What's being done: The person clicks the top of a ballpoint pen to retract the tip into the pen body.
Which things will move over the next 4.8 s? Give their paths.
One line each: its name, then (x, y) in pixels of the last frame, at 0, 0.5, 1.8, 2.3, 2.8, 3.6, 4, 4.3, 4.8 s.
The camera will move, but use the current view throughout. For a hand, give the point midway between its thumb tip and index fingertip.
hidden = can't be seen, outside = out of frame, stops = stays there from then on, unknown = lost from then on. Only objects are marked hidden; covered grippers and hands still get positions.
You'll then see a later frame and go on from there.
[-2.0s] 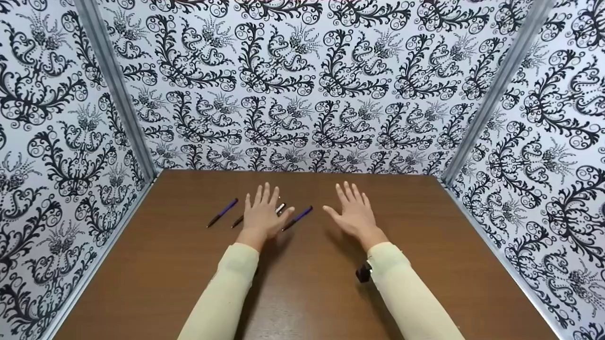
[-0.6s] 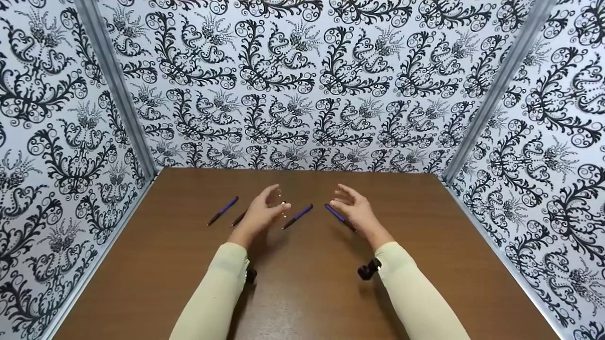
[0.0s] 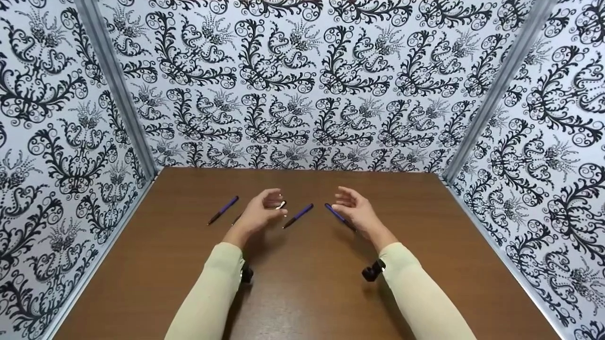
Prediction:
left hand: (285, 203) (285, 205) (256, 213) (245, 212) (234, 213) (222, 212) (218, 210) stops
right hand: (337, 199) (338, 200) (318, 200) (309, 197) (300, 195) (287, 190) (280, 189) (273, 191) (268, 190)

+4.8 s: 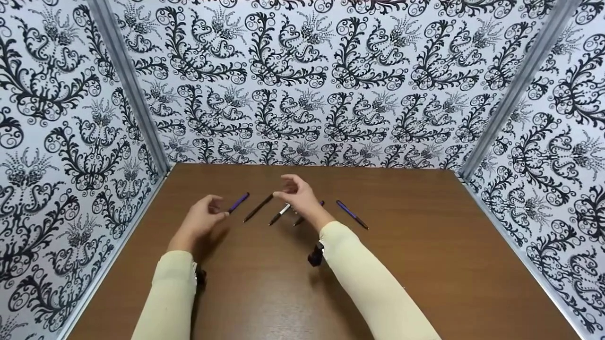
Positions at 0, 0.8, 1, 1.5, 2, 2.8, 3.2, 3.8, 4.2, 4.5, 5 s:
blue ballpoint pen: (234, 206) (234, 206) (234, 206) (234, 206) (234, 206) (234, 206) (235, 206) (240, 194) (252, 189) (263, 184) (279, 182)
left hand: (227, 208) (231, 210) (232, 211) (234, 211) (234, 212) (232, 214) (232, 213) (238, 201) (250, 196) (260, 194) (275, 194)
right hand: (279, 187) (273, 190) (270, 194) (268, 196) (266, 196) (266, 196) (267, 196) (272, 191) (281, 184) (290, 180) (297, 176)

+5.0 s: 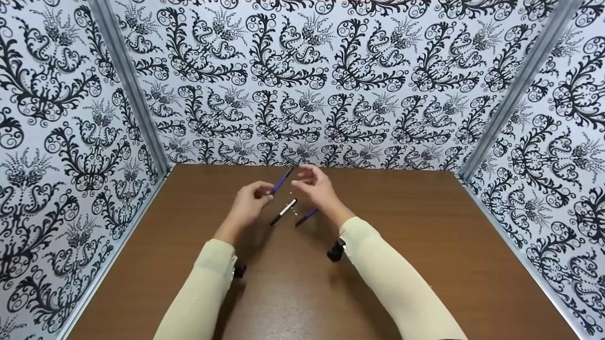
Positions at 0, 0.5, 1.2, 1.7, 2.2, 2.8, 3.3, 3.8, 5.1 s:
blue ballpoint pen: (280, 183) (291, 185) (297, 184) stops
left hand: (275, 195) (287, 196) (293, 196) (296, 197) stops

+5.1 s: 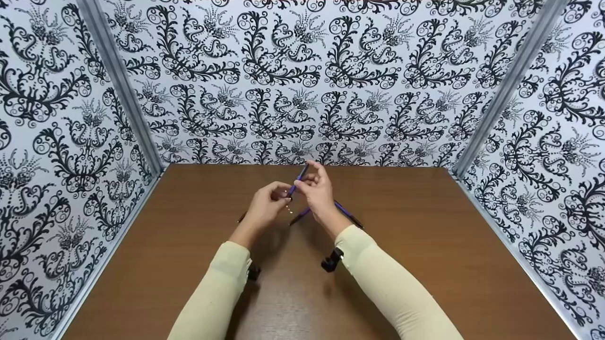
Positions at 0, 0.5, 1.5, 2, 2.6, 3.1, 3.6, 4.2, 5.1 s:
blue ballpoint pen: (296, 183) (288, 185) (249, 194) (235, 196) (230, 197) (228, 200) (226, 202) (228, 205) (219, 212)
left hand: (292, 197) (284, 198) (247, 204) (234, 204) (228, 205) (225, 209) stops
right hand: (302, 174) (306, 178) (319, 189) (325, 192) (330, 195) (332, 198) (333, 198) (335, 198) (339, 198)

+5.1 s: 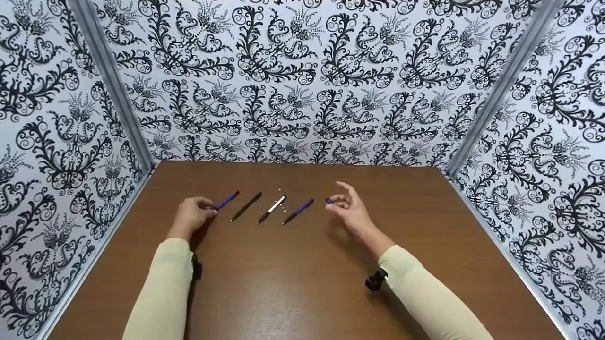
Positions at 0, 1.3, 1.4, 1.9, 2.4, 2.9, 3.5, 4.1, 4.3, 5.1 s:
left hand: (217, 211) (244, 203) (246, 204) (250, 203) (251, 204) (250, 206) (248, 209) (246, 210) (246, 210) (249, 204)
right hand: (334, 197) (319, 187) (316, 187) (305, 184) (296, 182) (284, 184) (275, 187) stops

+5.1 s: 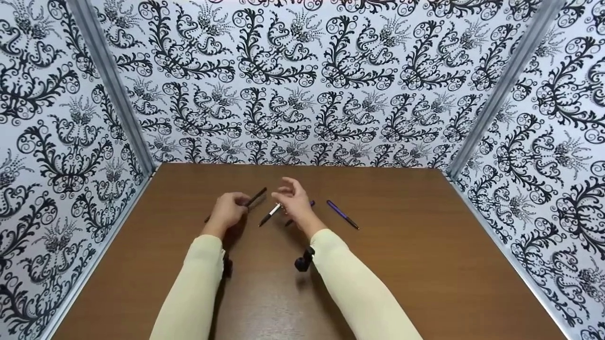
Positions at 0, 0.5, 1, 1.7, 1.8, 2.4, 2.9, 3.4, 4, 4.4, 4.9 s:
black ballpoint pen: (251, 200) (263, 191) (275, 188) (282, 190) (283, 190) (286, 191) stops
left hand: (249, 206) (260, 198) (271, 198) (281, 200) (281, 201) (285, 202) (286, 201) stops
right hand: (278, 188) (284, 182) (290, 177) stops

